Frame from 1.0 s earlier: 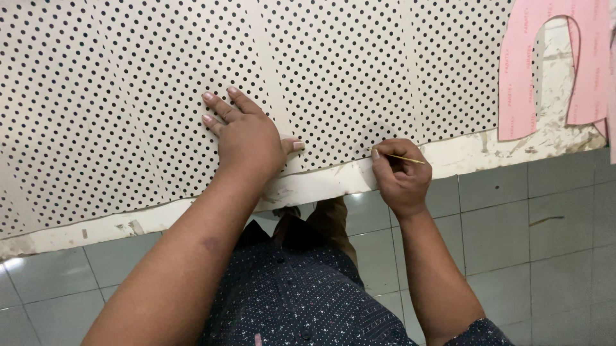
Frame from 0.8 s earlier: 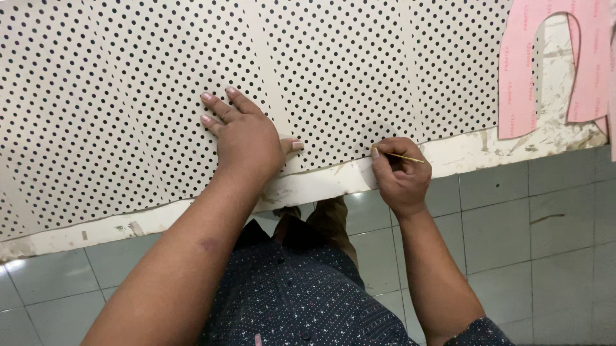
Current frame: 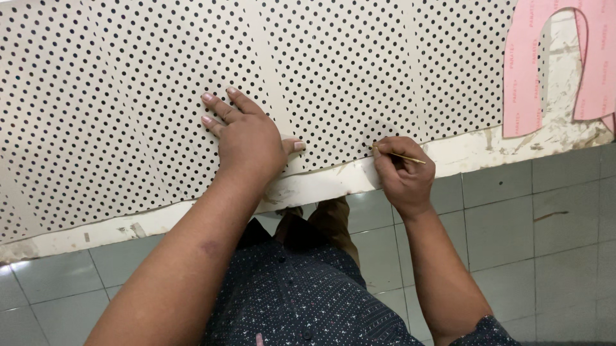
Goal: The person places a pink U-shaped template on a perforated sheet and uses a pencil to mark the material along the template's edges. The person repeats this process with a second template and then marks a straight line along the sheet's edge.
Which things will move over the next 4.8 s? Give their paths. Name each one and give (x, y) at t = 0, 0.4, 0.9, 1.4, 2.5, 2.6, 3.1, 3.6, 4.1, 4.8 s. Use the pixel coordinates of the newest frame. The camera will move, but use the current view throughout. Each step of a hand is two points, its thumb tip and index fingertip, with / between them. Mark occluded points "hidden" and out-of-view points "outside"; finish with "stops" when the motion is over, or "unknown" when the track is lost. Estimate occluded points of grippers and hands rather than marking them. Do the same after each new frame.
thin yellow pencil: (401, 156) (407, 157) (402, 156) (425, 139) outside outside outside outside outside (211, 167)
left hand: (301, 145)/(227, 93) (304, 145)/(227, 90) (302, 145)/(229, 92) (264, 130)/(234, 99) (118, 140)/(65, 114) (118, 141)/(63, 115) (120, 144)/(69, 121) (119, 144)/(68, 120) (120, 143)/(68, 118) (123, 134)/(74, 107)
right hand: (378, 153)/(382, 149) (381, 153)/(387, 150) (379, 154)/(384, 150) (402, 137)/(411, 133) outside outside outside outside outside (192, 173)/(192, 168)

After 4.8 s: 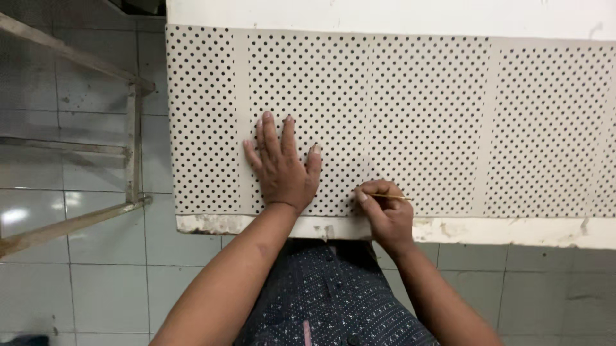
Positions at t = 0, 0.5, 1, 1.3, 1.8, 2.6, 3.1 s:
thin yellow pencil: (385, 196) (360, 217) (337, 224) (346, 224) stops
left hand: (316, 150)/(287, 119) (239, 172)/(224, 140) (246, 175)/(230, 143) stops
right hand: (364, 197)/(365, 192) (341, 210)/(346, 207) (318, 215)/(323, 215) (326, 215)/(332, 214) (324, 216)/(329, 216) stops

